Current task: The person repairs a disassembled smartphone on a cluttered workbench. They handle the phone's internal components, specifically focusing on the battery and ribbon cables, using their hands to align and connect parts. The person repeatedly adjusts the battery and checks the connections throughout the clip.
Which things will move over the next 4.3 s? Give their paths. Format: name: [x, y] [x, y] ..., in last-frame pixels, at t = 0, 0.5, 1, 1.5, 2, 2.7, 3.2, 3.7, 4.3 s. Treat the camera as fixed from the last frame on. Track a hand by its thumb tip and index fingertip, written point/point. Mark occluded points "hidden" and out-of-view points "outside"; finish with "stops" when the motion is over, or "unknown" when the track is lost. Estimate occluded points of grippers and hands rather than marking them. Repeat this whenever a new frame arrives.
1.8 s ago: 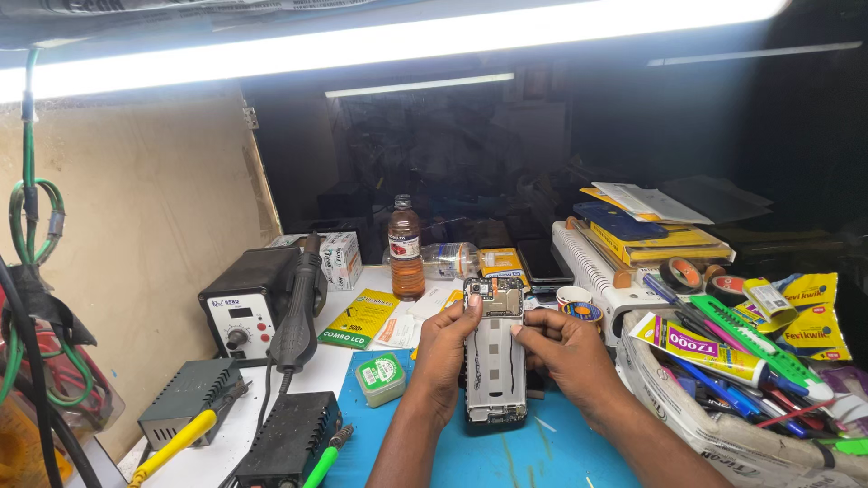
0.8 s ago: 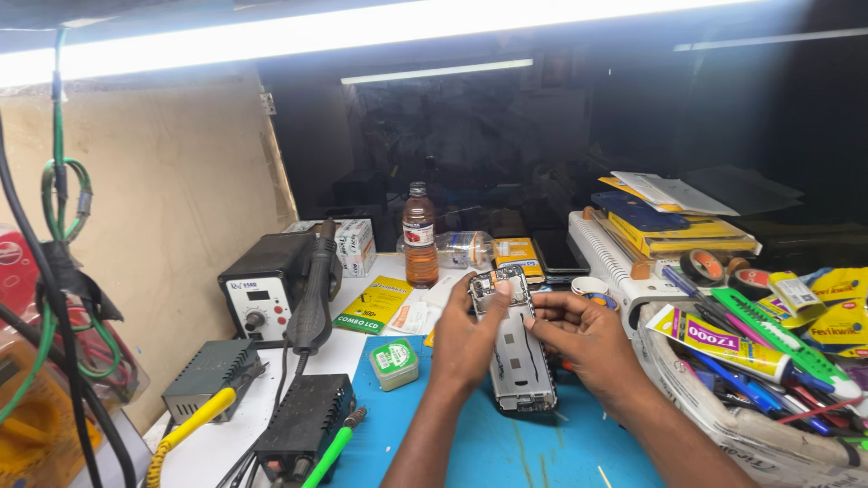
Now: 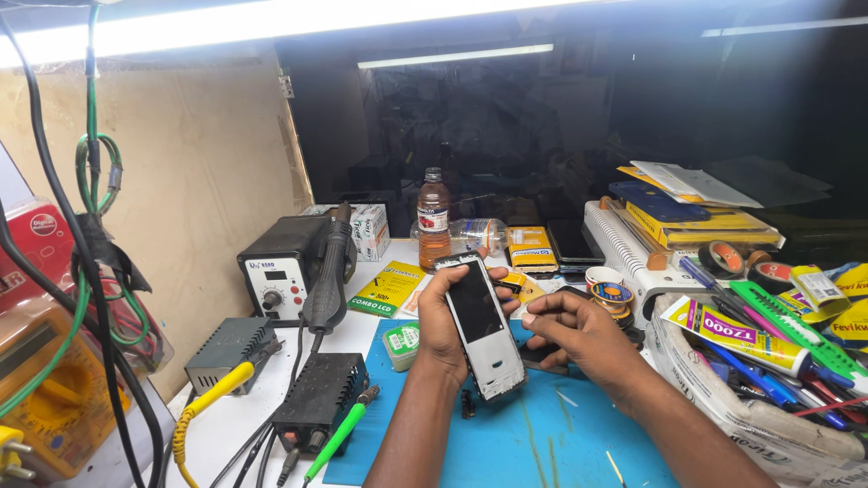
smartphone chassis: [480, 325] [468, 315] [441, 302] [437, 293] [442, 296] [454, 286] [461, 293] [460, 299] [456, 329]
small circuit board: [468, 404] [468, 404] [468, 404] [504, 364] [524, 333] [524, 331] [555, 290] [513, 381] [512, 384]
left hand: [460, 267]/[487, 247] [418, 269]/[456, 249] [374, 283]/[412, 263] [361, 278]/[394, 272] [361, 277]/[408, 274] [412, 265]/[396, 280] [418, 272]/[397, 276] [437, 255]/[395, 280] [430, 262]/[443, 275]
right hand: [531, 319]/[528, 314] [531, 314]/[522, 322] [494, 410]/[449, 396] [514, 372]/[499, 361] [534, 345]/[512, 307] [536, 345]/[515, 310] [567, 289]/[559, 278] [512, 383]/[510, 373] [530, 317]/[524, 307]

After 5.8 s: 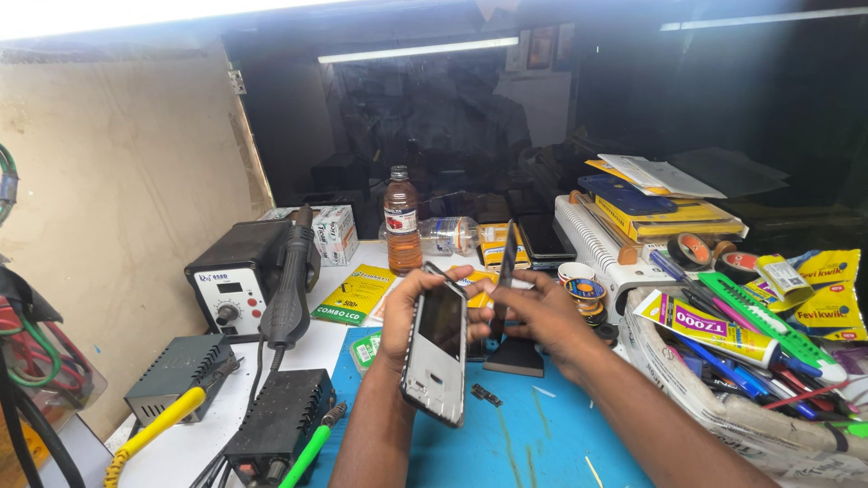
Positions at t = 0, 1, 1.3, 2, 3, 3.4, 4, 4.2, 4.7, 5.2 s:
smartphone chassis: [438, 346] [421, 320] [397, 312] [384, 307] [385, 302] [383, 302] [429, 306] stops
black replacement screen with ribbon cable: [505, 282] [515, 215] [442, 260] [455, 257] [457, 275] [458, 283] [472, 282] [476, 281] [471, 281] [449, 297]
left hand: [434, 277]/[473, 270] [375, 273]/[387, 248] [308, 281]/[352, 256] [291, 283]/[328, 249] [296, 285]/[325, 243] [290, 290]/[323, 251] [353, 264]/[388, 241] [358, 265]/[392, 244] [359, 261]/[393, 246] [368, 259]/[403, 250]
right hand: [493, 291]/[514, 279] [520, 256]/[549, 211] [483, 313]/[498, 234] [510, 305]/[511, 233] [500, 315]/[499, 240] [490, 320]/[492, 249] [476, 315]/[483, 248] [472, 320]/[481, 253] [467, 324]/[478, 254] [459, 332]/[465, 267]

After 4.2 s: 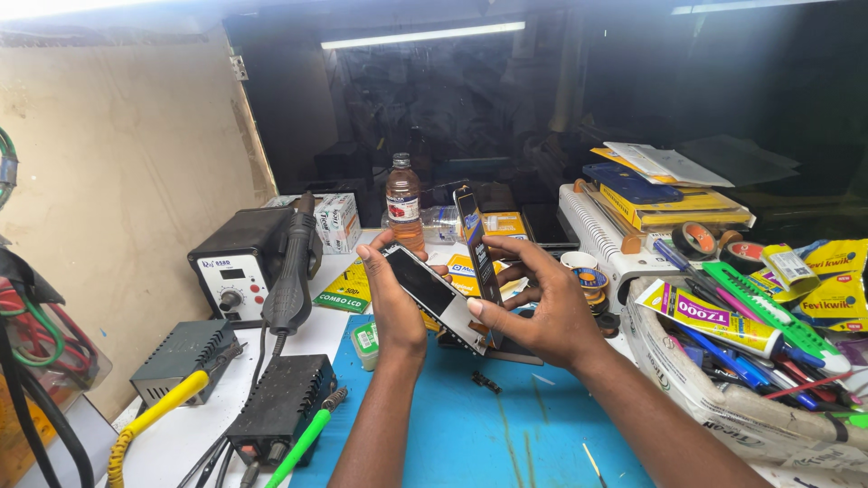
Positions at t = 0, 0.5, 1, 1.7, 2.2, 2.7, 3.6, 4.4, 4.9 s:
smartphone chassis: [434, 296] [435, 293] [434, 293] [440, 309] [437, 310] [429, 316] [465, 253] [467, 250] [461, 271]
black replacement screen with ribbon cable: [479, 260] [474, 258] [460, 274] [446, 306] [444, 306] [429, 304] hidden hidden hidden
left hand: [361, 252]/[396, 232] [362, 248]/[396, 235] [370, 247]/[406, 238] [413, 244]/[421, 249] [413, 239]/[413, 241] [346, 266]/[396, 256] [416, 257]/[430, 254] [390, 237]/[437, 242] [424, 248]/[445, 254]
right hand: [475, 308]/[485, 241] [470, 312]/[482, 242] [461, 321]/[469, 256] [451, 348]/[446, 291] [448, 357]/[440, 302] [447, 374]/[431, 305] [500, 264]/[490, 273] [509, 258]/[503, 265] [501, 263]/[503, 251]

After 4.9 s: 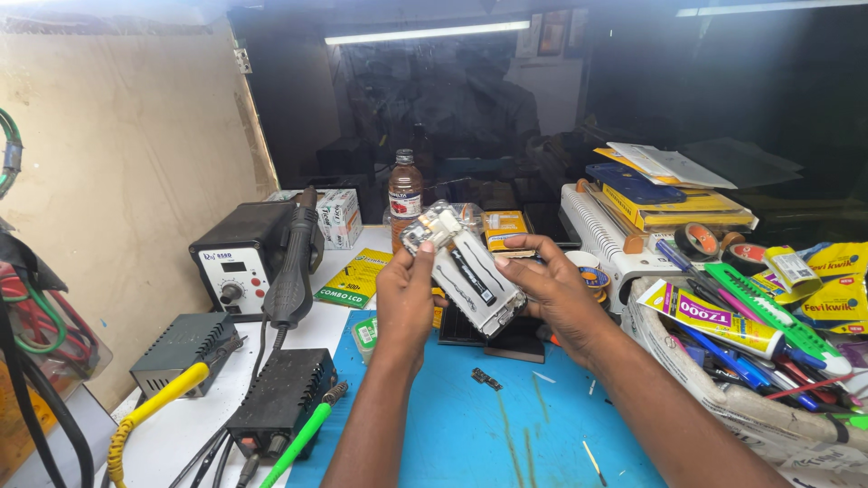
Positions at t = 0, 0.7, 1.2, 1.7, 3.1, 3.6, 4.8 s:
smartphone chassis: [464, 268] [476, 281] [477, 286] [475, 286] [469, 293] [473, 298] [459, 317]
left hand: [428, 245]/[448, 251] [443, 251]/[462, 266] [460, 256]/[470, 264] [465, 263]/[469, 259] [457, 263]/[460, 262] [456, 261]/[463, 267] [453, 250]/[492, 293]
right hand: [504, 262]/[506, 250] [490, 278]/[483, 283] [488, 281]/[486, 289] [485, 284]/[486, 285] [484, 286]/[485, 248] [487, 285]/[482, 252] [511, 266]/[498, 263]

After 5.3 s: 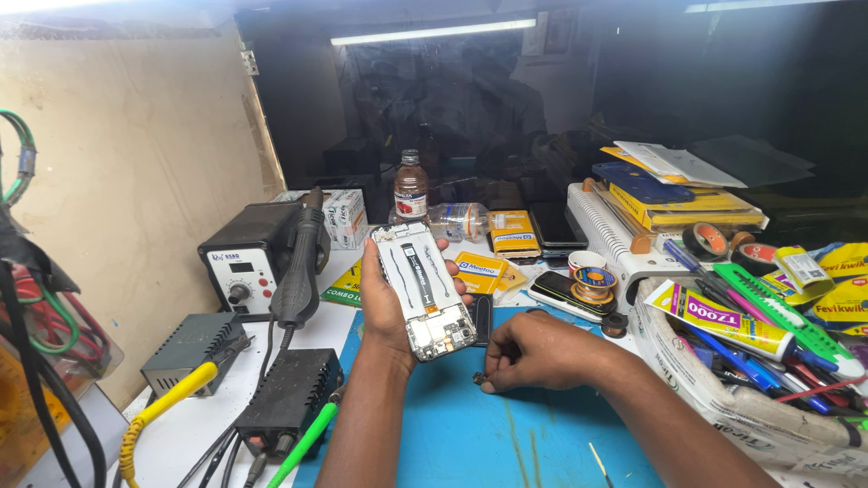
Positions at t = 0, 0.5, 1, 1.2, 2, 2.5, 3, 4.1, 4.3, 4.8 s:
smartphone chassis: [423, 290] [459, 305] [484, 333] [484, 333] [484, 330] [481, 327] stops
small circuit board: [481, 380] [531, 241] [507, 266] [506, 265] [500, 260] [497, 258] stops
left hand: [364, 243]/[443, 241] [420, 239]/[495, 265] [475, 261]/[519, 313] [477, 261]/[520, 313] [471, 256]/[524, 303] [464, 252]/[522, 293] [467, 256]/[522, 294] [487, 260]/[497, 290] [478, 257]/[496, 285] [480, 258]/[491, 260]
right hand: [491, 392]/[498, 382] [539, 245]/[536, 239] [518, 268]/[513, 261] [515, 268]/[508, 261] [514, 271]/[506, 253] [512, 268]/[512, 252] [515, 269]/[519, 256] [512, 262]/[508, 250] [510, 264]/[505, 253] [507, 267]/[502, 253]

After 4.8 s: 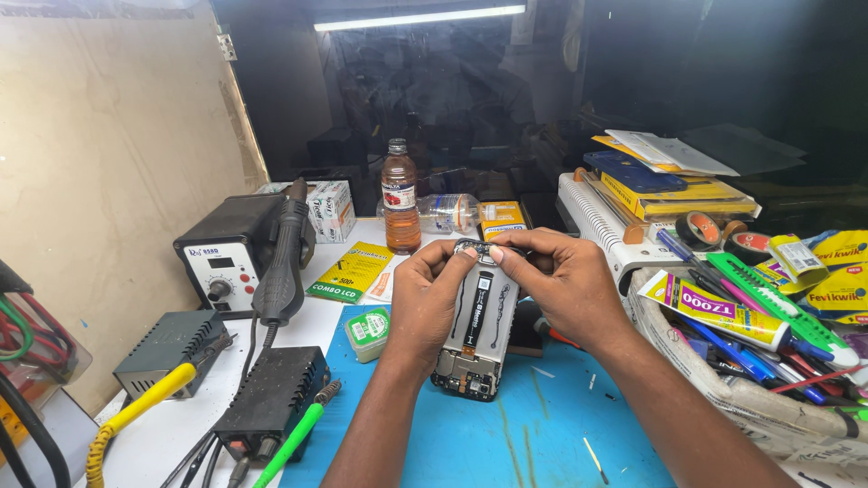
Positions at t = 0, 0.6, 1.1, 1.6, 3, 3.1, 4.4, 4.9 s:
smartphone chassis: [477, 320] [483, 319] [480, 318] [481, 317] [523, 279] [520, 290] [504, 314] [503, 313]
small circuit board: [483, 253] [487, 247] [485, 251] [484, 249] [546, 216] [534, 218] [492, 248] [491, 246]
left hand: [471, 252]/[483, 254] [476, 255]/[492, 245] [474, 250]/[487, 248] [476, 249]/[485, 245] [492, 299]/[493, 291] [506, 312]/[506, 298] [475, 255]/[475, 247] [477, 270]/[478, 243]
right hand: [500, 261]/[494, 246] [504, 247]/[501, 242] [501, 253]/[497, 244] [500, 254]/[499, 246] [559, 217]/[544, 219] [549, 219]/[534, 217] [504, 252]/[491, 244] [505, 250]/[492, 243]

